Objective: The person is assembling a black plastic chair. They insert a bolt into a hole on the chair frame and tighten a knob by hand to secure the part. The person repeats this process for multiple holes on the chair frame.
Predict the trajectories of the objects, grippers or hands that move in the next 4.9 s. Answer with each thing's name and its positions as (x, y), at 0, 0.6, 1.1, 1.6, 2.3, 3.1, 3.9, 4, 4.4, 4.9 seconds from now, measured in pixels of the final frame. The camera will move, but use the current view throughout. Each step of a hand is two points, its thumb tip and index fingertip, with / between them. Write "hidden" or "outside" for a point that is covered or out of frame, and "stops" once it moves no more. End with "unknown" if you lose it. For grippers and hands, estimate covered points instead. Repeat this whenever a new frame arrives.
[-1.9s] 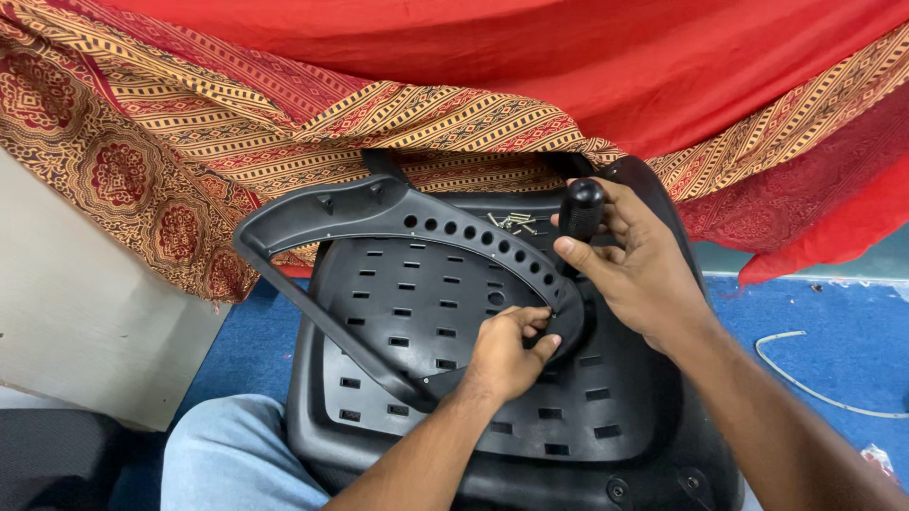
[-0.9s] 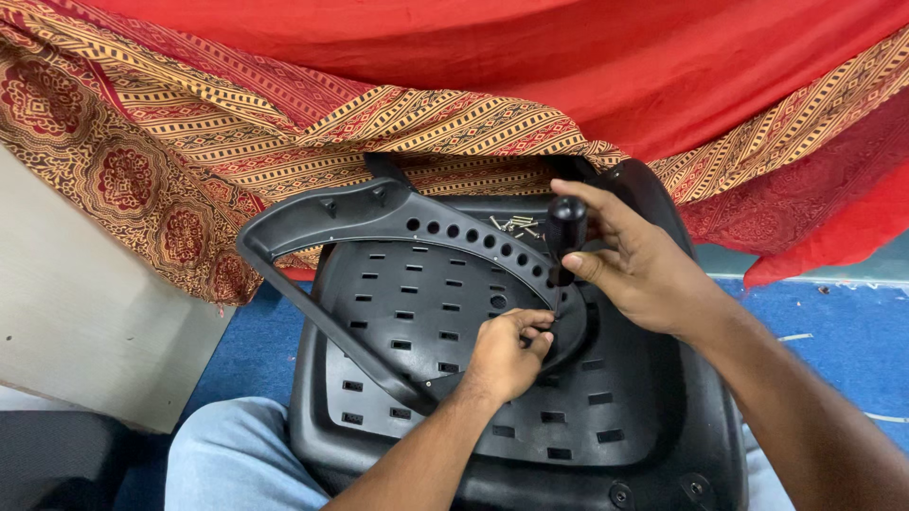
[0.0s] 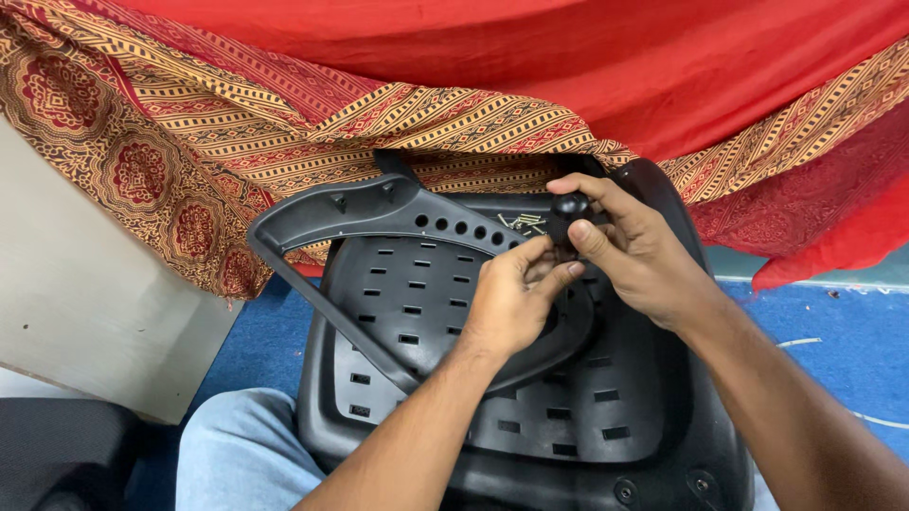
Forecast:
left hand: (579, 269)/(577, 246) (592, 273)/(547, 272) (586, 280)/(562, 274) (583, 274)/(573, 249) (592, 273)/(567, 245) (583, 279)/(540, 274) (568, 283)/(564, 269) (570, 284)/(559, 270) (579, 287)/(552, 276) (578, 278)/(569, 262)
right hand: (572, 229)/(554, 191) (565, 218)/(547, 195) (573, 211)/(541, 197) (571, 221)/(548, 203) (565, 221)/(549, 204) (571, 219)/(551, 203) (570, 222)/(545, 208) (571, 220)/(540, 206) (552, 232)/(534, 208) (560, 222)/(540, 200)

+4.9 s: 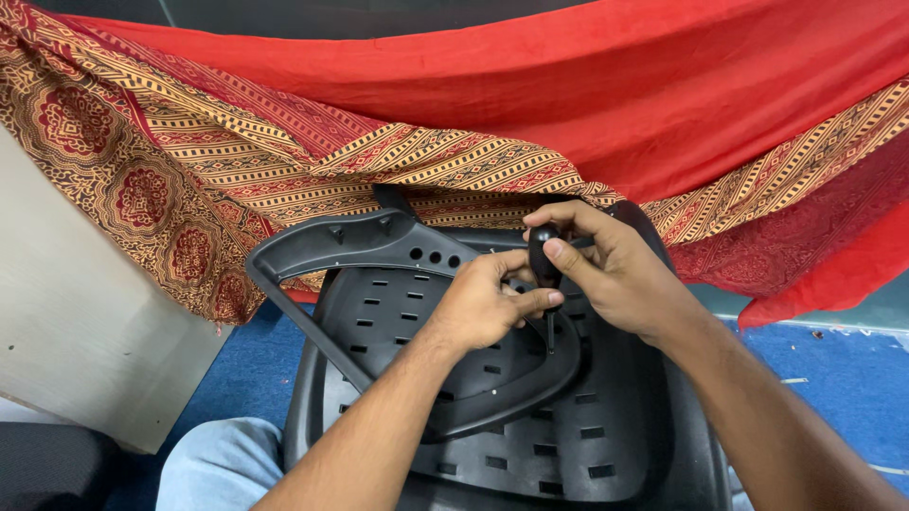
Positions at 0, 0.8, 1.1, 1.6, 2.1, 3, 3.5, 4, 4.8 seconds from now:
left hand: (563, 299)/(555, 284) (569, 301)/(551, 283) (567, 299)/(543, 298) (574, 307)/(537, 287) (574, 298)/(528, 287) (579, 305)/(538, 287) (585, 300)/(545, 289) (579, 305)/(553, 289) (582, 298)/(558, 282)
right hand: (546, 245)/(528, 224) (542, 251)/(530, 234) (549, 248)/(531, 227) (547, 244)/(539, 225) (551, 239)/(534, 227) (550, 242)/(536, 230) (567, 227)/(536, 228) (568, 236)/(546, 216) (575, 234)/(548, 218)

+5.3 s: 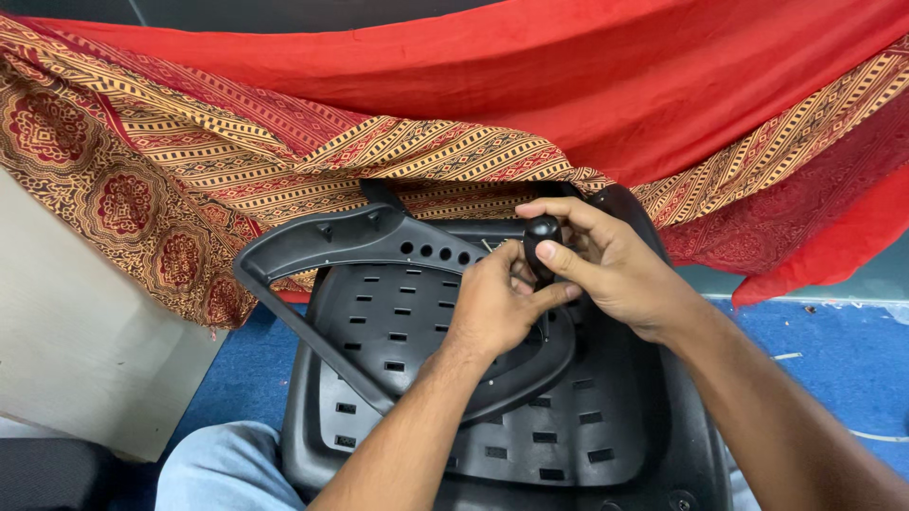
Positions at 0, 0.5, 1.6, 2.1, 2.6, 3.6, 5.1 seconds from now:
black-handled screwdriver: (541, 254) (544, 247) (552, 240) (555, 242) (557, 239) (557, 242) (574, 241)
left hand: (574, 296)/(535, 280) (567, 292)/(536, 275) (530, 349)/(530, 337) (538, 343)/(537, 344) stops
right hand: (541, 248)/(520, 218) (534, 267)/(528, 198) (540, 256)/(537, 213) (543, 259)/(540, 218) (544, 253)/(540, 208) (543, 262)/(545, 218) (548, 253)/(565, 214)

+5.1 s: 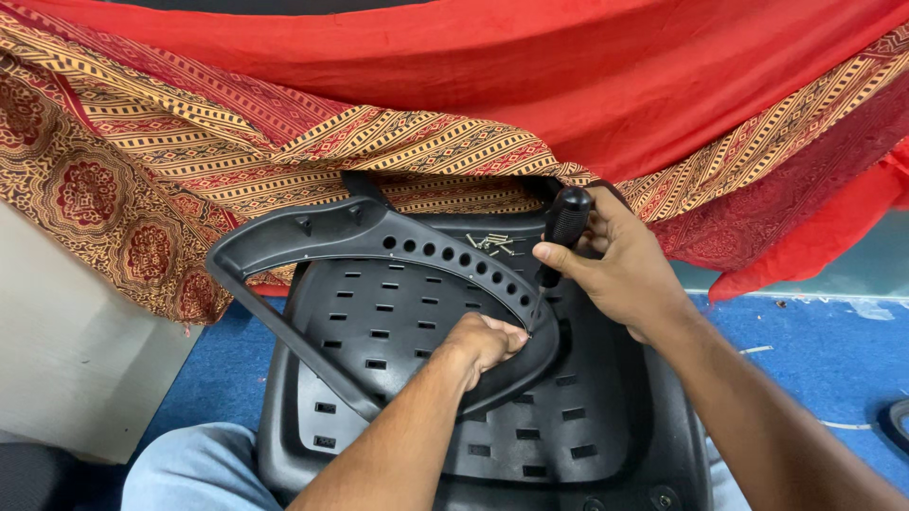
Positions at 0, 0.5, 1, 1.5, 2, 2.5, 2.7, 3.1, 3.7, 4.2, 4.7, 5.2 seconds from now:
black-handled screwdriver: (561, 238) (546, 245) (542, 251) (534, 258) (532, 257) (529, 257) (523, 257) (510, 268) (521, 252) (520, 259) (514, 257) (500, 251)
left hand: (524, 336)/(526, 338) (524, 339)/(525, 338) (524, 338)/(524, 339) (522, 339)/(523, 337) (524, 335)/(525, 335) (522, 341)/(526, 339) (523, 348)/(528, 338) (522, 351)/(525, 343) (524, 350)/(526, 338) (524, 348)/(524, 335) (526, 327)/(509, 291) (529, 283)/(519, 271)
right hand: (535, 250)/(552, 211) (530, 266)/(541, 209) (509, 281)/(531, 201) (537, 261)/(513, 212) (531, 252)/(503, 202) (517, 272)/(519, 221) (516, 267)/(510, 214) (519, 274)/(495, 229) (499, 269)/(513, 208) (526, 262)/(514, 213) (507, 268)/(509, 213) (498, 258)/(487, 213)

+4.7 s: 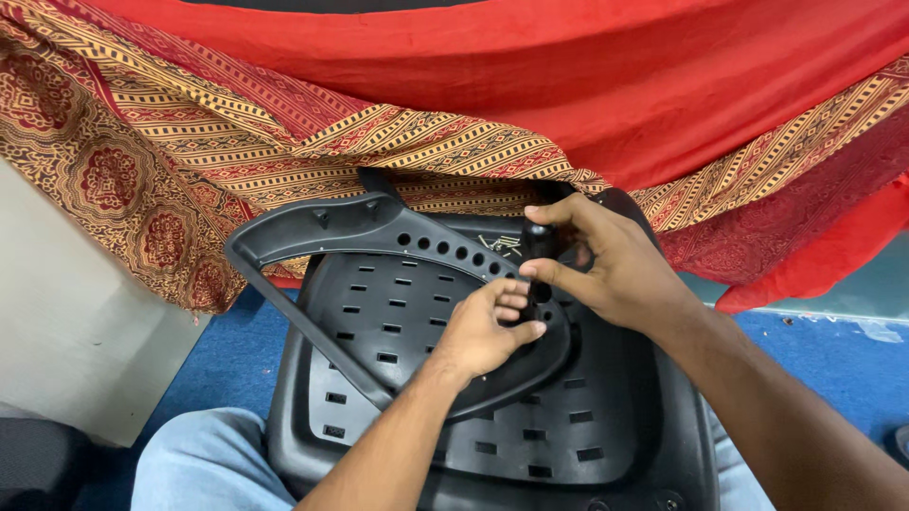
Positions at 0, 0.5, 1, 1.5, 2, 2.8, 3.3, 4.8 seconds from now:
black-handled screwdriver: (537, 260) (522, 253) (531, 254) (537, 252) (549, 257) (548, 259) (542, 260) (561, 267)
left hand: (542, 330)/(526, 294) (549, 287)/(539, 274) (548, 293)/(550, 273) (559, 290)/(540, 271) (562, 294)/(560, 275) (558, 295)/(553, 278) (568, 296)/(549, 265) (567, 311)/(559, 282)
right hand: (529, 270)/(534, 216) (521, 260)/(513, 215) (528, 264)/(516, 220) (527, 272)/(533, 221) (541, 256)/(528, 229) (546, 258)/(530, 223) (527, 272)/(532, 225) (553, 270)/(547, 239)

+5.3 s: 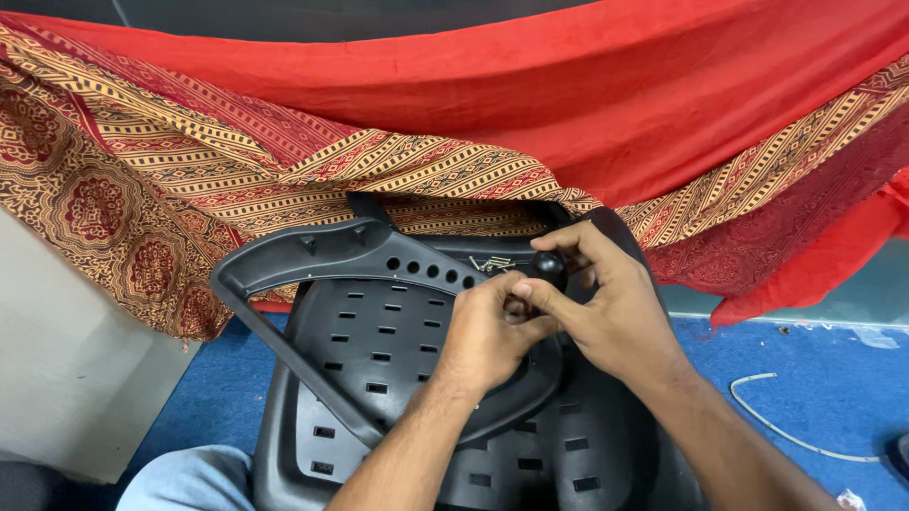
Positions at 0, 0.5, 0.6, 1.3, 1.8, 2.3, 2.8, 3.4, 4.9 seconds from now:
black-handled screwdriver: (548, 277) (537, 281) (539, 282) (551, 281) (568, 276) (557, 277) (545, 278) (528, 280) (545, 279)
left hand: (560, 323)/(538, 307) (559, 323)/(553, 295) (560, 321)/(557, 290) (564, 325)/(554, 307) (573, 329)/(548, 312) (555, 320)/(551, 298) (560, 321)/(536, 309) (548, 318)/(551, 287) (559, 324)/(537, 310)
right hand: (524, 287)/(541, 249) (539, 289)/(526, 245) (539, 291)/(532, 247) (543, 290)/(529, 255) (538, 286)/(560, 255) (550, 285)/(536, 251) (530, 291)/(534, 254) (534, 292)/(524, 249) (530, 299)/(550, 246)

